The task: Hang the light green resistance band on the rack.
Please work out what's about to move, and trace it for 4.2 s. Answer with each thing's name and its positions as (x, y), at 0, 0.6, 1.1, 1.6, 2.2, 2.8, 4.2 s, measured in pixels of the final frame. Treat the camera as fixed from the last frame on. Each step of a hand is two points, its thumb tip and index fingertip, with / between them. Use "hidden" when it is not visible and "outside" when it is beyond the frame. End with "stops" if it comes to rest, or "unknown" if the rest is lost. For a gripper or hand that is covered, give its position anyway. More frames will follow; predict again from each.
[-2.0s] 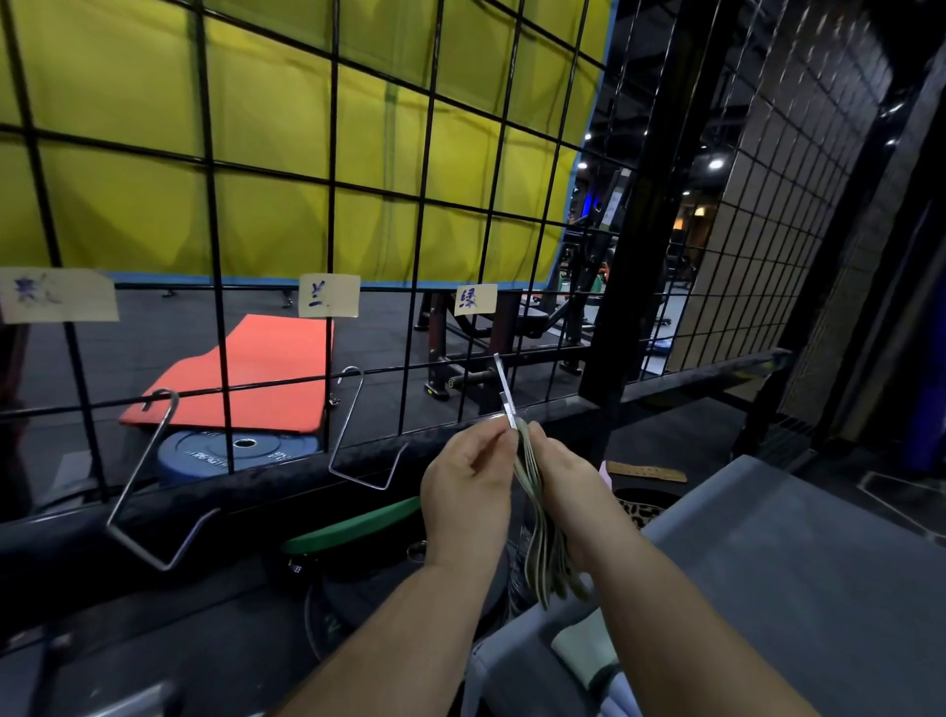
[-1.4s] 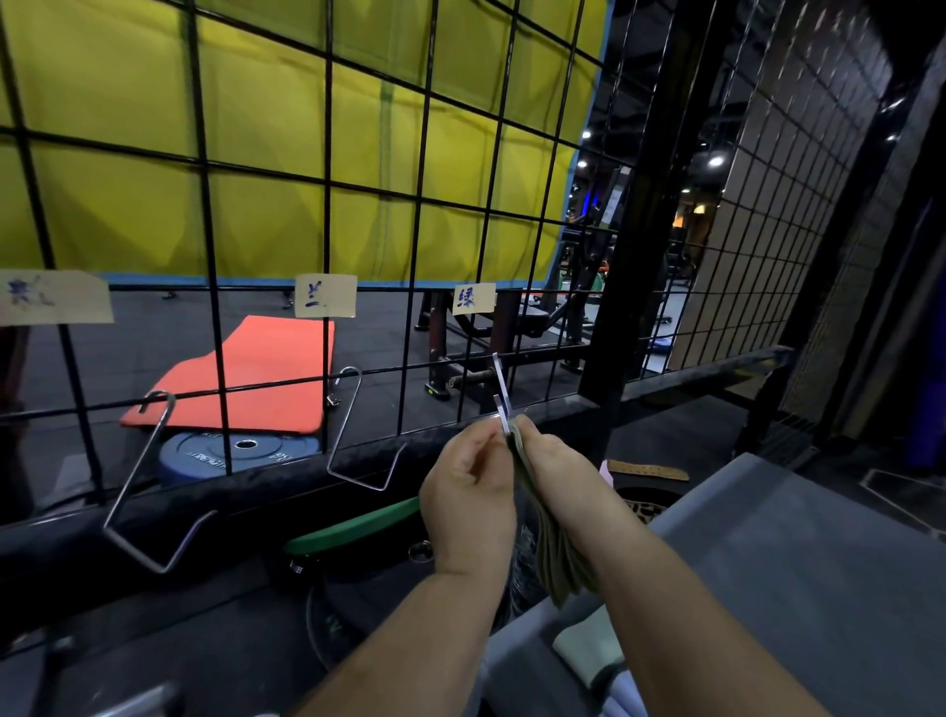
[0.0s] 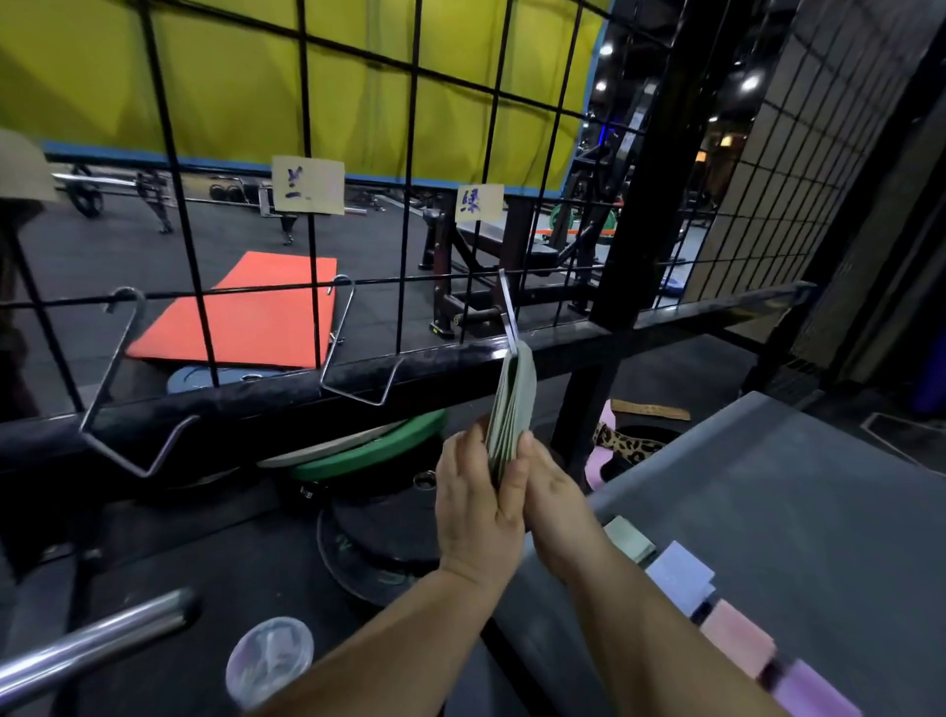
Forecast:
light green resistance band: (627, 538) (627, 538) (627, 538) (627, 538) (627, 538) (596, 557) (614, 515)
left hand: (524, 445)/(486, 422) (507, 466)/(482, 449) (491, 492)/(476, 497) (491, 488)/(485, 498) (493, 503)/(475, 497) (547, 550)/(545, 543) (630, 546)/(602, 509)
right hand: (517, 434)/(485, 439) (516, 472)/(483, 474) (508, 480)/(502, 505) (509, 470)/(497, 495) (540, 483)/(531, 522) (569, 558)/(593, 572) (623, 496)/(633, 518)

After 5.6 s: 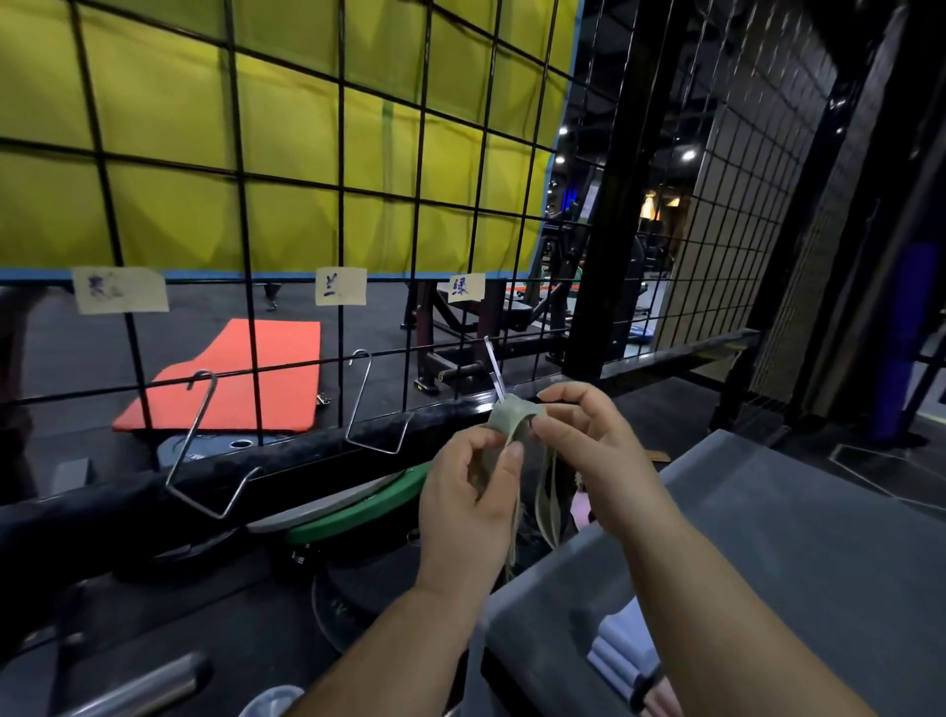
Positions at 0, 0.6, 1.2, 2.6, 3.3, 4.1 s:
light green resistance bands: (548, 500) (548, 500) (548, 500) (548, 500) (548, 500) (547, 463)
light green resistance band: (510, 429) (487, 399) (489, 402) (523, 449) (530, 452) (525, 460)
left hand: (515, 443)/(513, 445) (483, 401)/(480, 392) (497, 399)/(472, 356) (507, 383)/(522, 358) (500, 404)/(520, 373) (527, 406)/(531, 363)
right hand: (535, 421)/(535, 398) (494, 369)/(492, 355) (498, 374)/(493, 371) (522, 380)/(496, 371) (529, 395)/(511, 385) (535, 382)/(511, 380)

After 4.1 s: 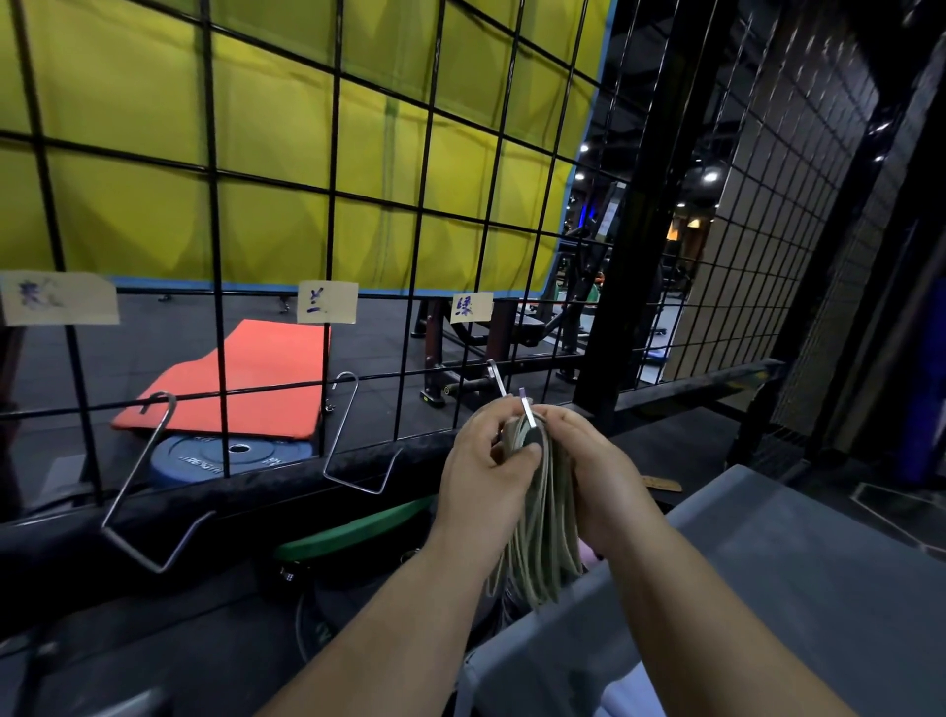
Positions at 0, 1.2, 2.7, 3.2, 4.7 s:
light green resistance bands: (553, 517) (530, 527) (558, 532) (572, 543) (557, 539)
light green resistance band: (528, 510) (515, 516) (541, 529) (553, 538) (525, 533)
left hand: (534, 445)/(540, 397) (501, 409)/(520, 409) (505, 443)/(517, 413) (506, 443)/(521, 418) (512, 434)/(518, 410)
right hand: (544, 416)/(517, 412) (526, 439)/(519, 422) (521, 437)/(505, 450) (520, 444)/(512, 466) (517, 436)/(497, 454)

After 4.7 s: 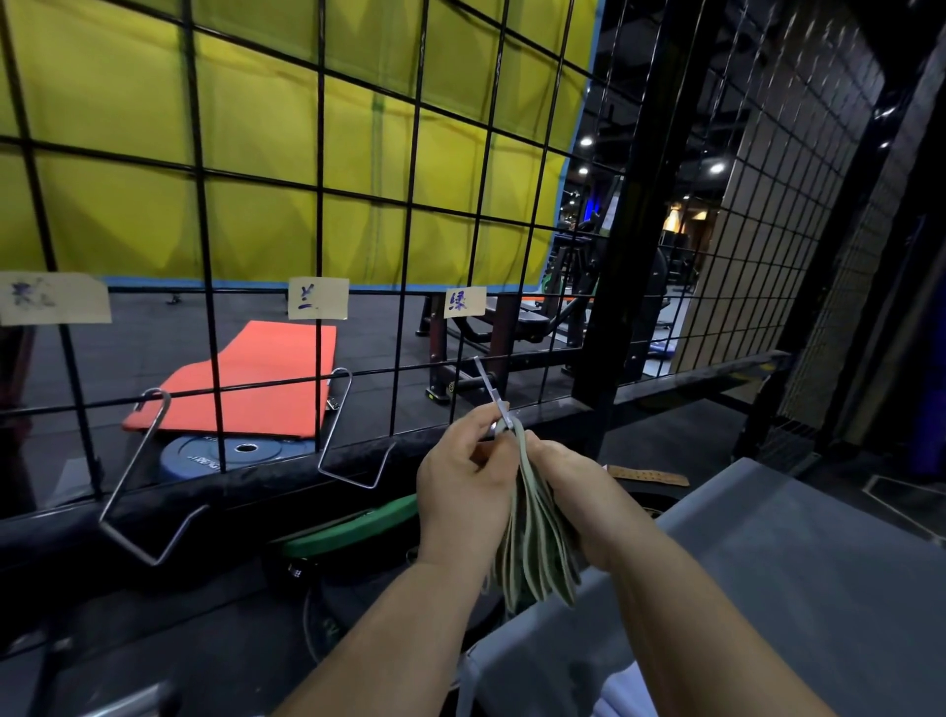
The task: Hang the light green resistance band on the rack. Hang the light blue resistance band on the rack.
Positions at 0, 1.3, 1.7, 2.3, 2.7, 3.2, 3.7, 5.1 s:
light green resistance bands: (538, 525) (502, 458) (498, 476) (497, 487) (496, 498) (496, 503) (496, 506) (484, 527)
light green resistance band: (522, 525) (495, 453) (493, 469) (494, 481) (492, 489) (490, 492) (487, 493) hidden
left hand: (506, 427)/(513, 403) (498, 467)/(478, 419) (503, 509)/(470, 456) (513, 527)/(474, 481) (516, 545)/(474, 499) (489, 555)/(474, 553) (489, 559)/(474, 573) (566, 635)/(552, 623)
right hand: (513, 429)/(494, 447) (498, 466)/(484, 473) (498, 500)/(485, 502) (507, 516)/(489, 507) (499, 542)/(483, 539) (505, 542)/(479, 559) (493, 548)/(479, 556) (608, 602)/(597, 621)

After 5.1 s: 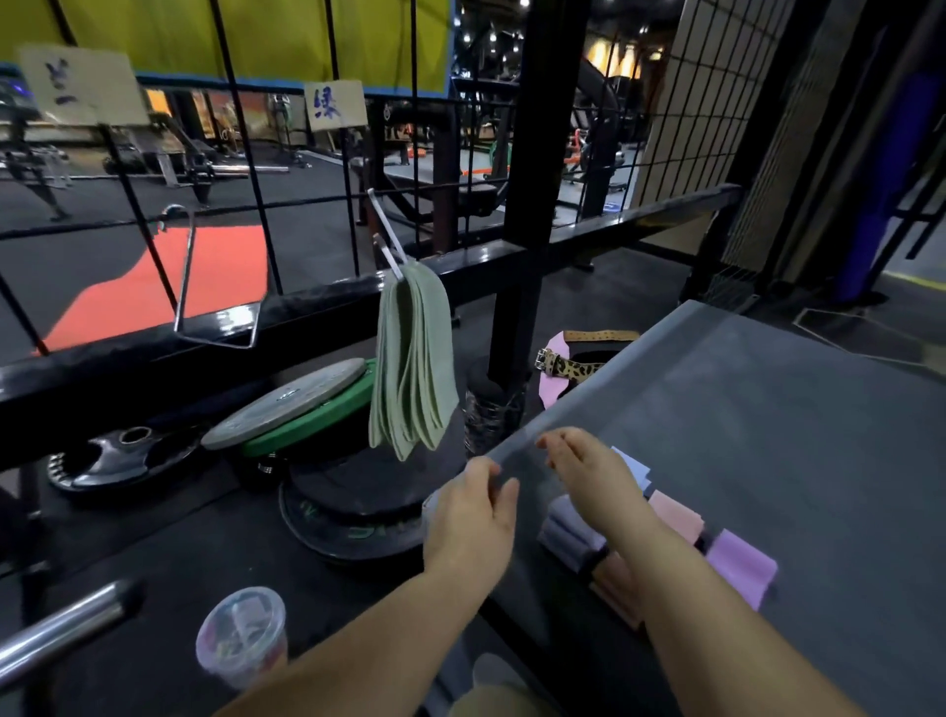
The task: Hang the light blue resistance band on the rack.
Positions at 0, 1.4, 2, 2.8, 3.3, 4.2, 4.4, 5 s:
light blue resistance band: (627, 472) (559, 492) (401, 475) (131, 333) (109, 266) (191, 286) (190, 294) (137, 301)
left hand: (510, 472)/(497, 466) (576, 503)/(543, 427) (450, 487)/(447, 413) (241, 368)/(232, 361) (195, 326)/(184, 308) (217, 298)/(205, 272) (226, 302)/(218, 269) (231, 297)/(200, 270)
right hand: (550, 439)/(541, 457) (574, 478)/(569, 430) (474, 451)/(480, 423) (306, 315)/(282, 330) (279, 257)/(255, 261) (274, 262)/(262, 268) (265, 258)/(253, 266) (248, 256)/(228, 271)

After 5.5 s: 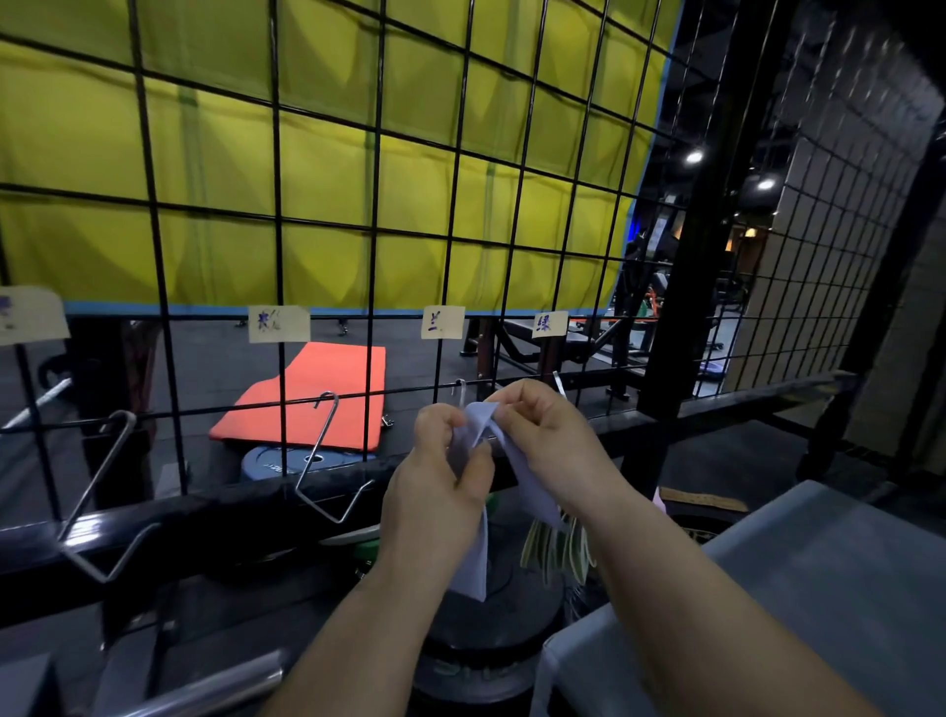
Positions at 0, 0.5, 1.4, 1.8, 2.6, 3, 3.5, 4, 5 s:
light blue resistance band: (492, 451) (485, 508) (494, 536) (487, 535) (519, 531) (510, 528) (515, 528) (502, 545) (476, 499)
left hand: (486, 441)/(466, 429) (480, 430)/(479, 415) (485, 443)/(511, 429) (485, 451)/(511, 431) (463, 427)/(489, 429) (456, 430)/(480, 436) (449, 422)/(474, 439) (461, 437)/(487, 443) (476, 506)/(461, 464)
right hand: (495, 412)/(483, 414) (484, 436)/(465, 439) (507, 443)/(482, 456) (506, 464)/(470, 465) (492, 467)/(484, 482) (506, 460)/(472, 470) (493, 464)/(496, 492) (487, 487)/(475, 506) (477, 509)/(469, 524)

